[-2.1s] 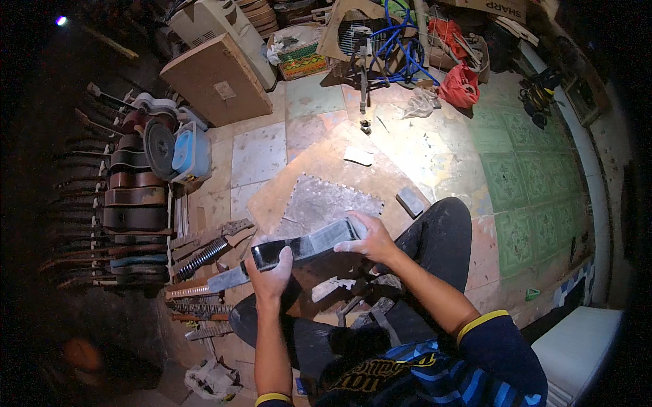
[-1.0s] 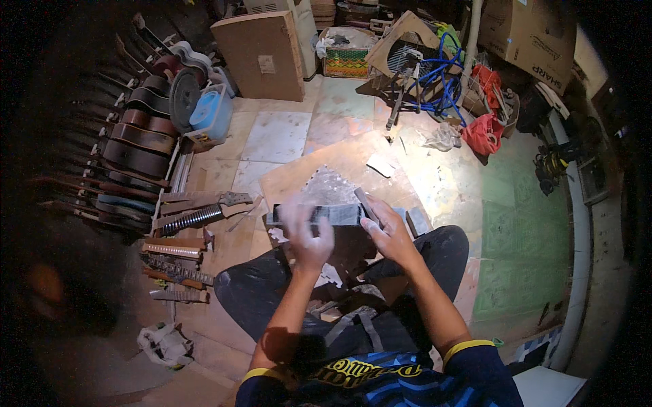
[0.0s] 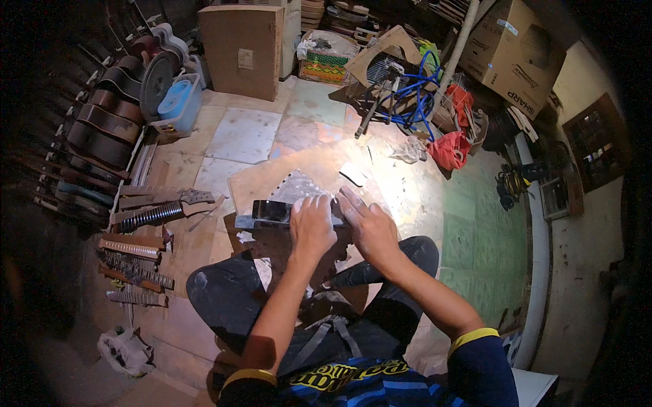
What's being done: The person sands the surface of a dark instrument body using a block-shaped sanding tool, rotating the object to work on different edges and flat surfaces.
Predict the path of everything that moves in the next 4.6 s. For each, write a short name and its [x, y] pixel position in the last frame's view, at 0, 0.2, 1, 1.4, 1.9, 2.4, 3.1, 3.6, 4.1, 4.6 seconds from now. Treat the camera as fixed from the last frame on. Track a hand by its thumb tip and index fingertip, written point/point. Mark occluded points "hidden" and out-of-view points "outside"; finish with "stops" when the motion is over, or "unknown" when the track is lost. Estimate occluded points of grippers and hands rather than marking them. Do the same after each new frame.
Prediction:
sandpaper-wrapped sanding block: [344, 207] [343, 210] [340, 214] [338, 209] [339, 209] [341, 211] [339, 216] [334, 210] [363, 221] [336, 214]
left hand: [325, 219]/[327, 204] [325, 220]/[327, 204] [321, 218]/[322, 202] [320, 224]/[321, 200] [320, 222]/[322, 199] [320, 221]/[322, 201] [320, 219]/[323, 203] [319, 217]/[322, 196] [338, 224]/[322, 195] [325, 214]/[322, 198]
right hand: [360, 229]/[340, 202] [361, 232]/[343, 205] [354, 243]/[344, 209] [356, 234]/[342, 202] [355, 235]/[343, 202] [357, 239]/[344, 207] [356, 240]/[342, 210] [352, 230]/[336, 204] [376, 256]/[359, 225] [350, 240]/[338, 207]

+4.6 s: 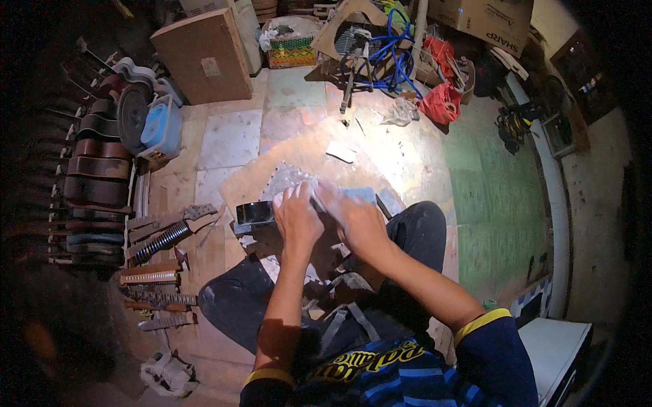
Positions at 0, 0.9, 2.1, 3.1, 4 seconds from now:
sandpaper-wrapped sanding block: [321, 201] [320, 195] [321, 206] [369, 233] [337, 210]
left hand: [314, 203]/[307, 187] [307, 209]/[302, 183] [306, 208]/[302, 182] [315, 190]/[304, 182] [322, 221]/[299, 188]
right hand: [343, 224]/[321, 194] [341, 223]/[321, 190] [345, 228]/[322, 199] [381, 255]/[368, 226] [347, 232]/[341, 198]

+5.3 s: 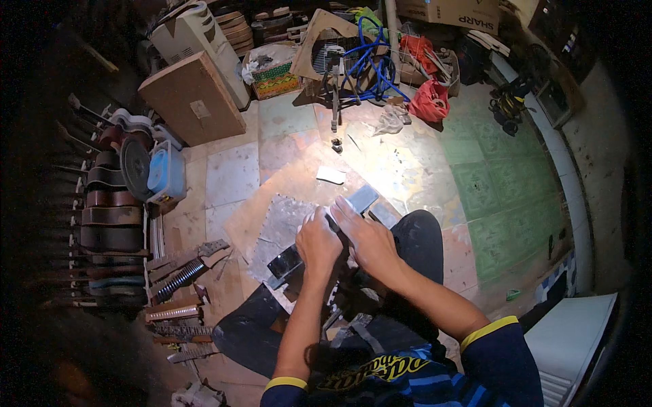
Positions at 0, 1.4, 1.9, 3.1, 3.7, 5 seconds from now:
sandpaper-wrapped sanding block: [335, 218] [336, 219] [340, 222] [349, 222] [346, 226] [347, 218]
left hand: [329, 221]/[321, 215] [331, 215]/[322, 211] [331, 217]/[321, 209] [324, 203]/[324, 211] [326, 207]/[325, 213] [321, 200]/[321, 207]
right hand: [356, 245]/[338, 212] [357, 236]/[336, 204] [361, 241]/[338, 214] [370, 251]/[348, 221] [365, 245]/[342, 217] [362, 240]/[344, 212]

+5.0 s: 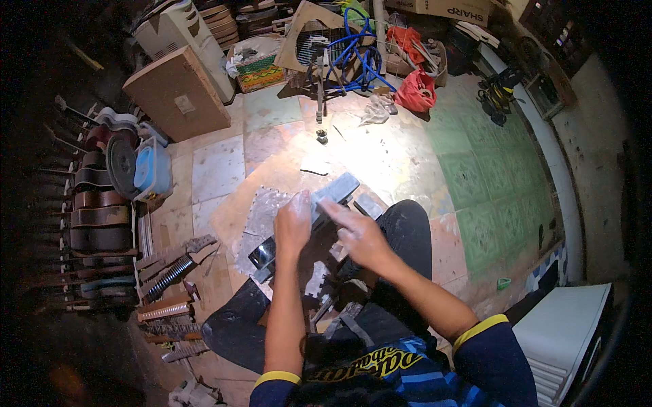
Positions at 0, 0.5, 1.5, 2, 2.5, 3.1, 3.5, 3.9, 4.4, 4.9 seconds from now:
dark guitar body: [309, 227] [309, 226] [303, 223] [306, 229] [313, 233] [314, 232] [310, 230] [306, 230] [309, 240] [308, 234]
sandpaper-wrapped sanding block: [328, 210] [359, 179] [324, 199] [344, 176] [373, 183] [367, 182] [343, 202] [343, 182] [336, 180] [336, 180]
left hand: [302, 192]/[303, 199] [310, 199]/[303, 207] [296, 192]/[295, 197] [301, 200]/[302, 205] [313, 200]/[313, 206] [313, 203]/[313, 209] [315, 200]/[310, 207] [321, 199]/[305, 181] [346, 233]/[348, 217] [331, 219]/[305, 194]
right hand: [344, 231]/[324, 203] [364, 195]/[354, 173] [341, 216]/[328, 194] [359, 196]/[345, 173] [382, 190]/[369, 170] [378, 196]/[365, 176] [361, 208]/[342, 188] [355, 203]/[343, 172] [348, 200]/[335, 172] [349, 198]/[334, 169]

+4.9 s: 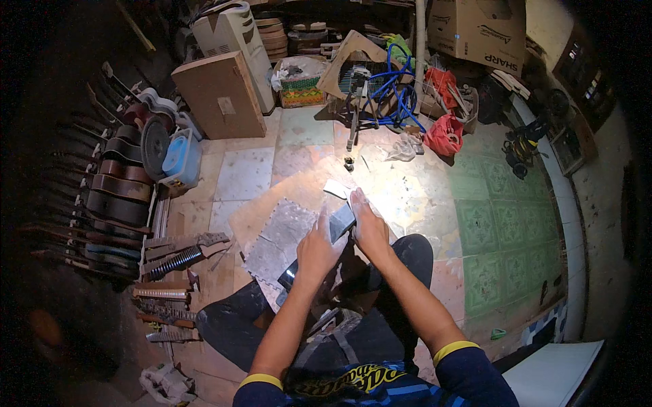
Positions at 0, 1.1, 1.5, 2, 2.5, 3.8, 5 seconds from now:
dark guitar body: [320, 247] [329, 245] [326, 251] [322, 250] [323, 244] [314, 237] [298, 240]
sandpaper-wrapped sanding block: [354, 203] [326, 248] [316, 265] [341, 223] [335, 220] [342, 198] [286, 205]
left hand: [343, 238]/[324, 211] [320, 266]/[299, 243] [323, 273]/[297, 248] [315, 271]/[303, 252] [309, 271]/[297, 255] [297, 262]/[284, 243] [277, 245]/[266, 225]
right hand: [363, 223]/[355, 194] [349, 266]/[323, 244] [330, 287]/[306, 264] [354, 242]/[335, 216] [357, 234]/[330, 216] [349, 218]/[341, 193] [305, 219]/[282, 209]

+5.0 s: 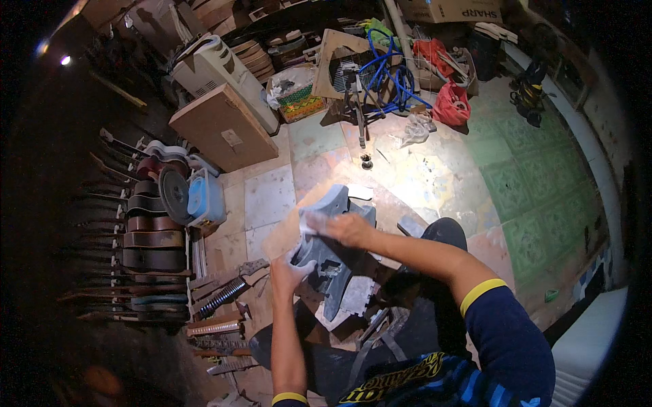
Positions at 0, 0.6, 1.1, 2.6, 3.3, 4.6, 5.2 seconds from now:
dark guitar body: [332, 252] [330, 253] [331, 251] [350, 255] [325, 257] [341, 291] [339, 289]
sandpaper-wrapped sanding block: [311, 223] [307, 214] [312, 215] [394, 213] [399, 231] [363, 269] [364, 277]
left hand: [312, 263]/[297, 245] [312, 261]/[297, 245] [313, 262]/[298, 246] [343, 280]/[335, 273] [329, 260]/[309, 256] [358, 297]/[344, 276] [358, 299]/[341, 275]
right hand: [333, 231]/[307, 228] [327, 225]/[303, 217] [328, 223]/[312, 205] [396, 222]/[397, 216] [403, 220]/[402, 218] [380, 280]/[354, 260] [380, 292]/[358, 268]

